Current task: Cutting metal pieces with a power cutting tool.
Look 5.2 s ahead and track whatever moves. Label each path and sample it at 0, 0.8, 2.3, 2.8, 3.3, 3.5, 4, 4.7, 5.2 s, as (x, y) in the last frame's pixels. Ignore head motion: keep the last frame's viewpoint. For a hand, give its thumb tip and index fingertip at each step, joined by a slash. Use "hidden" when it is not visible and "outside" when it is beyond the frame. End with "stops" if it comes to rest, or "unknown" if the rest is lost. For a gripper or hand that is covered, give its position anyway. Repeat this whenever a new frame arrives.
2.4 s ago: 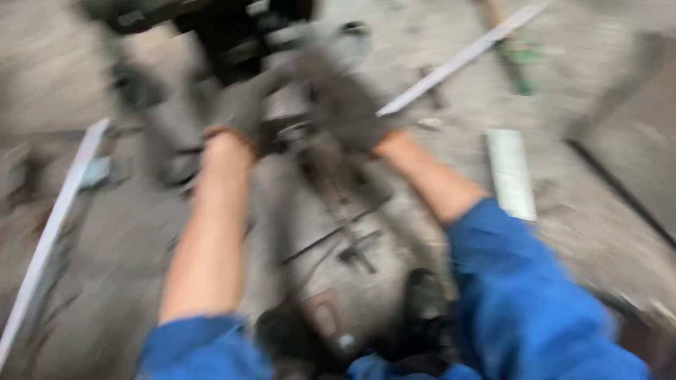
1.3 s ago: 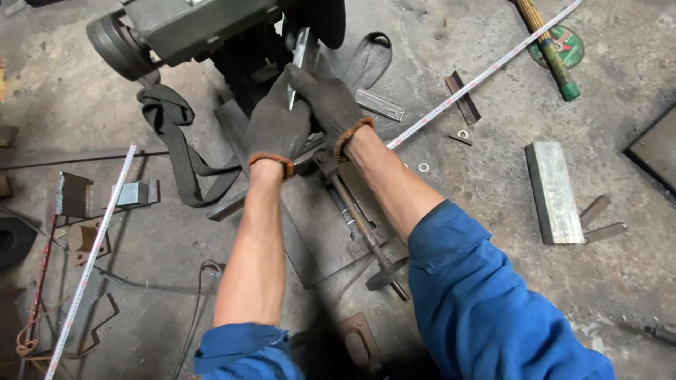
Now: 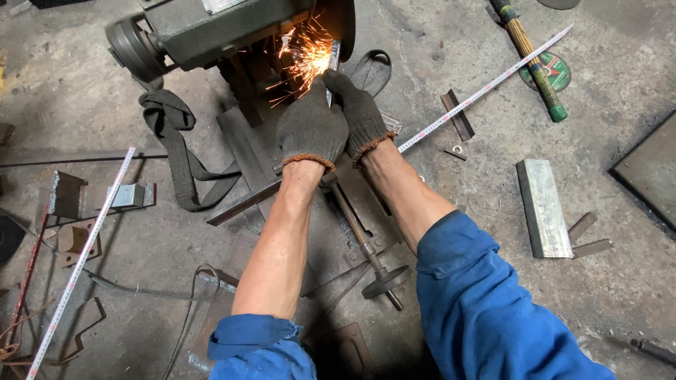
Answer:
short steel flat bar: (333, 65) (345, 61) (328, 92) (330, 141) (312, 220) (326, 238) (432, 249) (446, 215) (446, 215)
short steel flat bar: (390, 123) (390, 123) (390, 123) (390, 123) (390, 123) (390, 123) (390, 123) (390, 123) (388, 142)
left hand: (334, 107)/(315, 77) (330, 108)/(323, 90) (317, 86)/(331, 108) (320, 134)/(322, 138) (321, 208)/(310, 211) (322, 223)/(307, 224) (397, 224)/(383, 238) (405, 287)/(391, 306) (419, 284)/(411, 293)
right hand: (333, 76)/(322, 71) (318, 84)/(313, 84) (335, 99)/(337, 84) (343, 124)/(339, 118) unknown

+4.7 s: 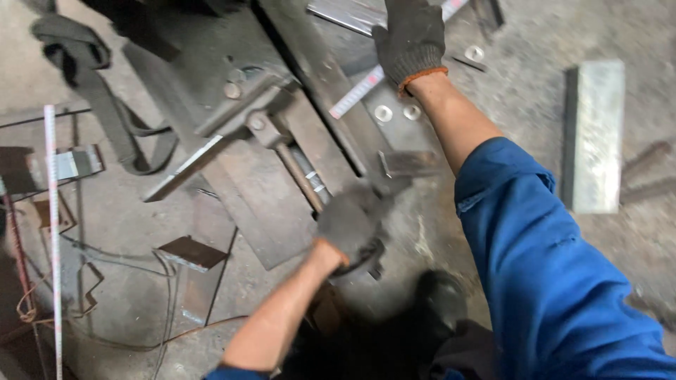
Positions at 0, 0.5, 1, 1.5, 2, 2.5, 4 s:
short steel flat bar: (349, 15) outside hidden hidden hidden hidden hidden
left hand: (390, 201)/(376, 219) (403, 201)/(396, 207) (369, 175)/(359, 178) (325, 63)/(341, 36) (299, 59)/(296, 34) (265, 53)/(315, 59) (316, 37)/(339, 69)
right hand: (376, 32)/(392, 2) (372, 38)/(389, 13) (386, 4)/(365, 0) (352, 113)/(341, 63) (325, 122)/(346, 108) (271, 82)/(284, 8) (326, 24)/(320, 65)

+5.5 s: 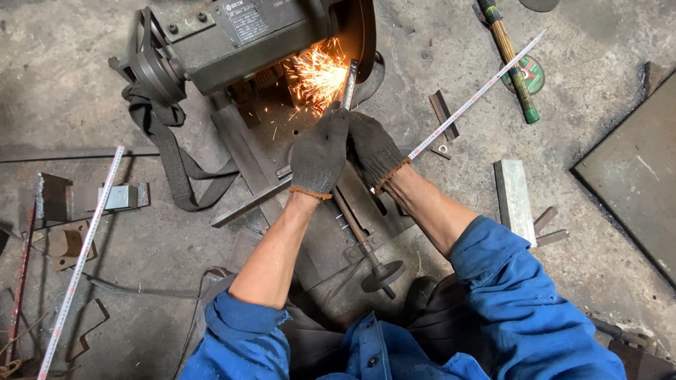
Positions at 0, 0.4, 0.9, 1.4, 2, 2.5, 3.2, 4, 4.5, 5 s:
short steel flat bar: (349, 85) (347, 89) (353, 85) (351, 90) (332, 88) stops
left hand: (344, 115)/(336, 104) (344, 114)/(340, 114) (348, 117)/(346, 125) (345, 119)/(344, 130) (330, 115)/(330, 128) (330, 114)/(330, 132) (332, 113)/(331, 136) (335, 111)/(336, 129) (338, 112)/(338, 131) (336, 111)/(336, 136)
right hand: (346, 116)/(334, 123) (343, 118)/(335, 130) (346, 122)/(340, 123) (344, 107)/(330, 116) (317, 110)/(313, 119) (314, 106)/(313, 103) (307, 113)/(304, 118) (316, 115)/(310, 115) (317, 108)/(316, 110) (320, 107)/(318, 107)

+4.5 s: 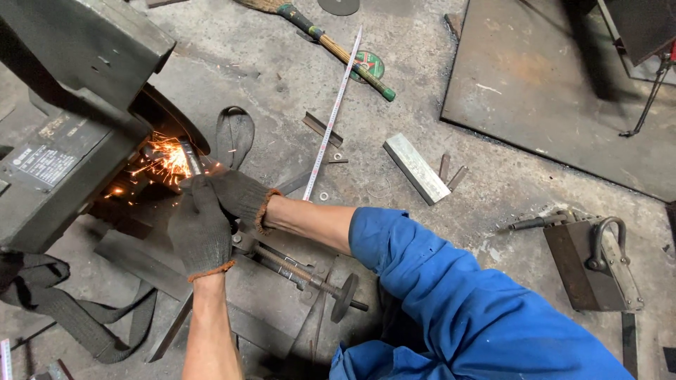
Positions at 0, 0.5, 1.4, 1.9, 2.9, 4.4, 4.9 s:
right hand: (188, 186)/(192, 188) (192, 184)/(194, 183) (198, 185)/(200, 194) stops

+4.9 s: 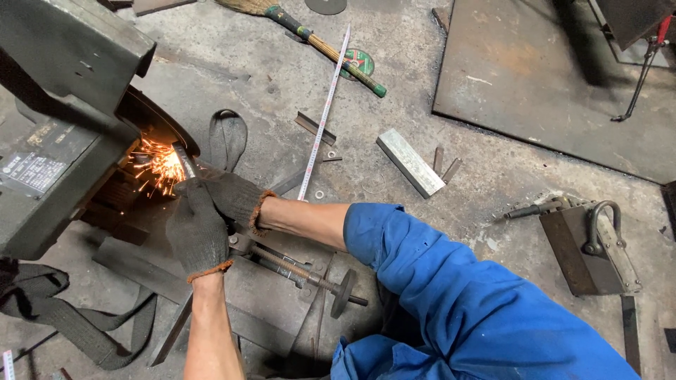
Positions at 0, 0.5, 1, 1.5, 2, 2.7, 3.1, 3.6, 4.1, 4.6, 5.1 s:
short steel flat bar: (185, 161) (186, 162) (196, 164) (195, 160) (197, 157) (199, 156) (197, 154) (195, 153) (191, 153) (186, 178) (190, 180)
left hand: (194, 185)/(213, 203) (196, 185)/(213, 201) (193, 184)/(204, 191) (207, 180)/(219, 192) (207, 180)/(220, 188) (210, 177)/(223, 191) (209, 179)/(221, 189) (206, 180)/(215, 185) (203, 182)/(215, 184) (172, 207)/(206, 199) (185, 195)/(204, 194)
right hand: (192, 192)/(196, 200) (192, 192)/(195, 197) (200, 200)/(188, 190) (201, 189)/(198, 186) (199, 182)/(196, 191) (202, 194)/(207, 199) (204, 195)/(204, 191) (194, 183)/(191, 187) (192, 179)/(195, 193) (186, 219)/(202, 181) (197, 215)/(200, 167)

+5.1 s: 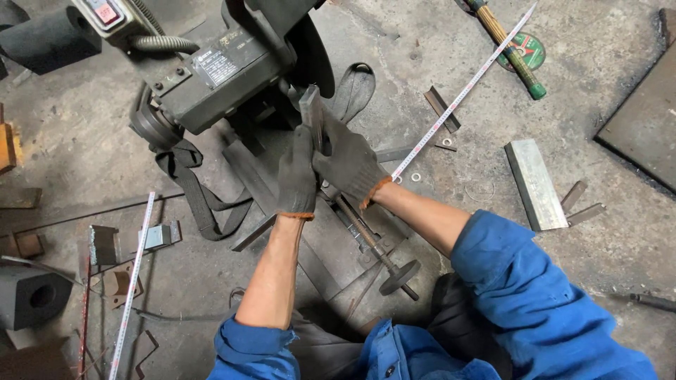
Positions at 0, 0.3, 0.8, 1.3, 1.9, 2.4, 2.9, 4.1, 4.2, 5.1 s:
short steel flat bar: (313, 118) (322, 113) (324, 107) (326, 107) stops
left hand: (304, 131)/(319, 134) (316, 123)/(324, 141) (320, 123)/(331, 139) (323, 123)/(334, 142) (325, 124)/(334, 145) (325, 126)/(333, 150) (329, 125)/(335, 146) (330, 123)/(335, 128) stops
right hand: (307, 152)/(324, 108) (313, 144)/(323, 130) (319, 137)/(322, 145) (322, 139)/(321, 150) (319, 138)/(319, 147) (321, 139)/(322, 156) (322, 138)/(324, 157) (323, 136)/(323, 148) (324, 136)/(322, 145) (326, 138)/(326, 151)

